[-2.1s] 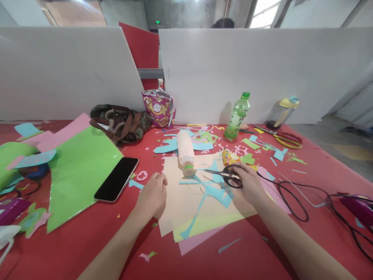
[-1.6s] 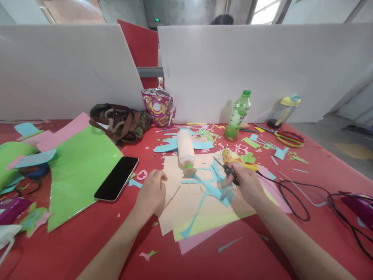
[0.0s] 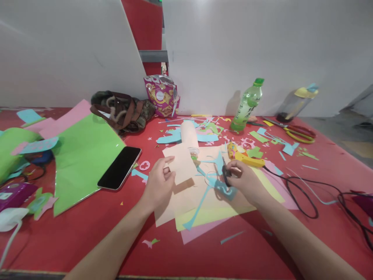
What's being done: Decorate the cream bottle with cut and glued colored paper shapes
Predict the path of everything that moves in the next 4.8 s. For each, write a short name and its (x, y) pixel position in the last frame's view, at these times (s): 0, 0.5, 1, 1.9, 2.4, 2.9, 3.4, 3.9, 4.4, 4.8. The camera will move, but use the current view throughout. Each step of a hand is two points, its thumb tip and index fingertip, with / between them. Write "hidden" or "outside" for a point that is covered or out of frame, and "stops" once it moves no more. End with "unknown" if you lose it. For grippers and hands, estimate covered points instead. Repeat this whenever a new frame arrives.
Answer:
black-handled scissors: (226, 170) (223, 170) (220, 171) (212, 189) (212, 188) (211, 188) (211, 189) (209, 186) stops
cream paper square: (180, 164) (171, 155) (176, 155) (183, 159) (185, 160) (183, 159) (184, 160) (182, 159) stops
left hand: (174, 172)/(174, 158) (168, 167)/(164, 151) (173, 168)/(168, 152) (180, 173)/(176, 155) (181, 174)/(178, 156) (180, 174)/(177, 155) stops
right hand: (221, 177)/(228, 170) (222, 175)/(223, 169) (223, 174)/(222, 173) (224, 200)/(216, 188) (218, 195)/(216, 189) (213, 195)/(215, 186) (209, 199)/(216, 187) (208, 197)/(216, 185) (210, 198)/(218, 189) (209, 197)/(219, 191)

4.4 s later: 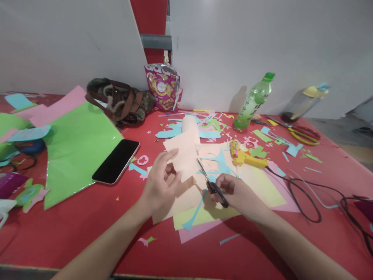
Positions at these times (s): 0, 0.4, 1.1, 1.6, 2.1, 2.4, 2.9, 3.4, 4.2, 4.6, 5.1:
cream paper square: (183, 156) (181, 155) (181, 153) (186, 158) (187, 160) (187, 161) (187, 160) (187, 162) (188, 162) (192, 161) (194, 166)
left hand: (180, 171)/(178, 151) (180, 171)/(176, 150) (179, 168)/(179, 156) (182, 173)/(184, 160) (182, 175)/(187, 162) (182, 176)/(187, 163) (182, 175)/(186, 162) (184, 176)/(187, 163) (183, 176)/(187, 163) (185, 172)/(177, 155) (193, 179)/(191, 171)
right hand: (211, 198)/(219, 189) (211, 197)/(221, 191) (214, 193)/(218, 187) (223, 190)/(217, 188) (223, 190)/(216, 189) (221, 192)/(216, 189) (219, 191)/(214, 189) (219, 190)/(214, 189) (214, 190)/(215, 189) (213, 191)/(216, 190) (209, 200)/(209, 194)

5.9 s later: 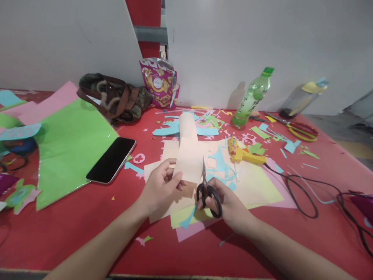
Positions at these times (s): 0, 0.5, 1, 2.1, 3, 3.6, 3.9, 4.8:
black-handled scissors: (206, 189) (205, 192) (205, 192) (201, 194) (202, 195) (200, 198) stops
left hand: (183, 171)/(182, 165) (175, 163)/(174, 161) (189, 172)/(187, 169) (190, 176)/(188, 199) (184, 171)/(182, 189) (187, 173)/(182, 189) (188, 176)/(184, 196) (185, 172)/(180, 187)
right hand: (206, 198)/(211, 195) (205, 202)/(211, 196) (204, 204)/(209, 198) (207, 200)/(202, 200) (206, 202)/(210, 201) (204, 206)/(207, 203) (203, 210)/(205, 204) (202, 209)/(208, 207)

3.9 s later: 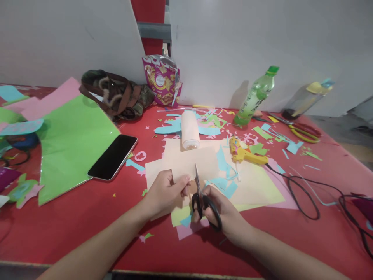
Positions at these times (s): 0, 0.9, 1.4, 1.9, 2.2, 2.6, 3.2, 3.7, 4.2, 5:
cream paper square: (196, 165) (198, 166) (195, 162) (198, 167) (199, 169) (199, 169) (197, 170) stops
left hand: (189, 174)/(186, 194) (187, 171)/(181, 186) (184, 167)/(178, 180) (187, 173)/(178, 182) (189, 176)/(180, 186) (188, 176)/(182, 186) (185, 178)/(179, 185) (184, 174)/(180, 184) (187, 173)/(179, 186) (190, 178)/(183, 190)
right hand: (205, 209)/(206, 203) (204, 207)/(209, 206) (209, 204)/(205, 208) (212, 201)/(206, 207) (212, 205)/(206, 207) (214, 207)/(205, 207) (207, 209)/(208, 208) stops

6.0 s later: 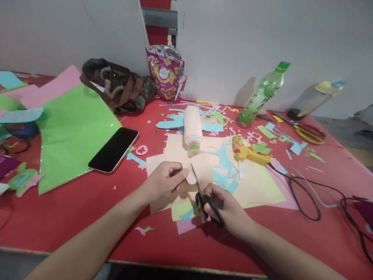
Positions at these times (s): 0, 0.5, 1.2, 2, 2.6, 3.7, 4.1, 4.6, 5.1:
black-handled scissors: (202, 196) (203, 196) (203, 197) (203, 197) (203, 194) (228, 174) (229, 171) (225, 171) (215, 171)
cream paper square: (199, 169) (200, 171) (201, 172) (202, 173) (205, 171) (205, 171) (208, 165) (215, 169) (212, 179)
blue paper scrap with cut-out holes: (224, 174) (224, 174) (224, 174) (224, 174) (224, 174) (224, 174) (224, 174) (231, 170) (228, 201)
left hand: (191, 169)/(178, 185) (193, 173)/(180, 188) (193, 173)/(180, 189) (193, 176)/(180, 190) (192, 172)/(179, 188) (195, 172)/(193, 169) (203, 171)/(202, 165) (208, 164)/(204, 172) (208, 178)/(208, 181)
right hand: (205, 205)/(212, 203) (206, 205)/(211, 202) (203, 205)/(212, 203) (201, 204)/(214, 202) (200, 200)/(214, 200) (216, 176)/(230, 173) (218, 173)/(230, 170) (219, 175)/(228, 171) (219, 182)/(223, 177)

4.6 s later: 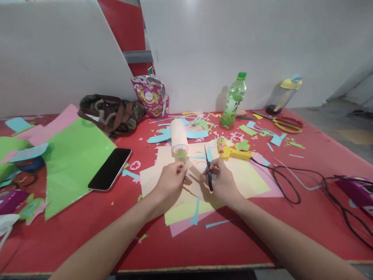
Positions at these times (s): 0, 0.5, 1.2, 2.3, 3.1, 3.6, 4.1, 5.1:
black-handled scissors: (209, 170) (200, 173) (203, 178) (205, 176) (210, 170) (207, 172) stops
cream paper square: (193, 169) (194, 179) (187, 166) (191, 164) (195, 163) (191, 167) stops
blue paper scrap with cut-out holes: (206, 167) (207, 196) (202, 198) stops
left hand: (191, 167)/(190, 175) (194, 180)/(195, 182) (185, 166)/(184, 170) (191, 171)/(190, 175) (185, 171)/(185, 170) (195, 178)/(189, 186) (194, 178)/(187, 185) (195, 182)/(189, 186)
right hand: (204, 176)/(211, 171) (206, 182)/(208, 177) (196, 182)/(207, 178) (204, 183)/(209, 174) (202, 175)/(213, 168) (199, 180)/(210, 172) stops

